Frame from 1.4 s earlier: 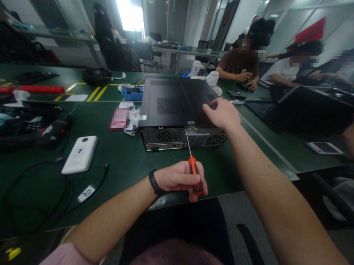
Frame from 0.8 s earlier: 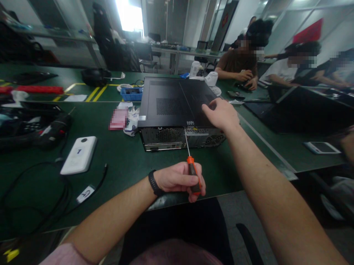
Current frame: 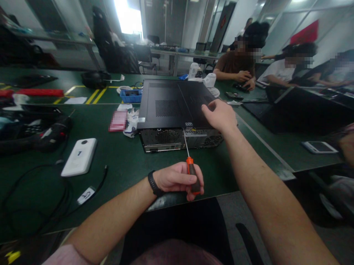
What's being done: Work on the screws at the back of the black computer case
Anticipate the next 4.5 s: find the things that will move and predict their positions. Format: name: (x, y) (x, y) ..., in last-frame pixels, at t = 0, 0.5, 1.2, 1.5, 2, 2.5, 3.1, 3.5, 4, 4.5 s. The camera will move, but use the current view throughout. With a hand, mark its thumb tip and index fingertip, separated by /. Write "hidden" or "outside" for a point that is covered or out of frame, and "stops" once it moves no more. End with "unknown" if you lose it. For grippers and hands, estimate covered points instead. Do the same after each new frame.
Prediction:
orange and black screwdriver: (190, 163) (191, 163) (192, 164) (198, 163) (198, 162) (199, 156) (198, 159) stops
left hand: (193, 178)/(200, 183) (193, 178)/(201, 181) (198, 172)/(197, 174) (202, 175)/(190, 171) (179, 131)/(181, 121) (180, 130)/(180, 124) stops
right hand: (203, 106)/(209, 107) (222, 138)/(220, 130) (195, 185)/(193, 171) (200, 183)/(202, 167) (198, 176)/(201, 163) (203, 169)/(201, 158) (202, 173)/(201, 164) (201, 173)/(203, 162) (203, 173)/(206, 164) (205, 171)/(205, 164)

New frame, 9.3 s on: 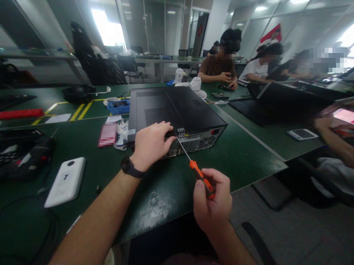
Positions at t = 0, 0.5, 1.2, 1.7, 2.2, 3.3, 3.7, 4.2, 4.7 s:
right hand: (199, 181)/(204, 170) (200, 181)/(205, 170) (203, 178)/(206, 170) (201, 180)/(205, 171) (201, 179)/(204, 170) stops

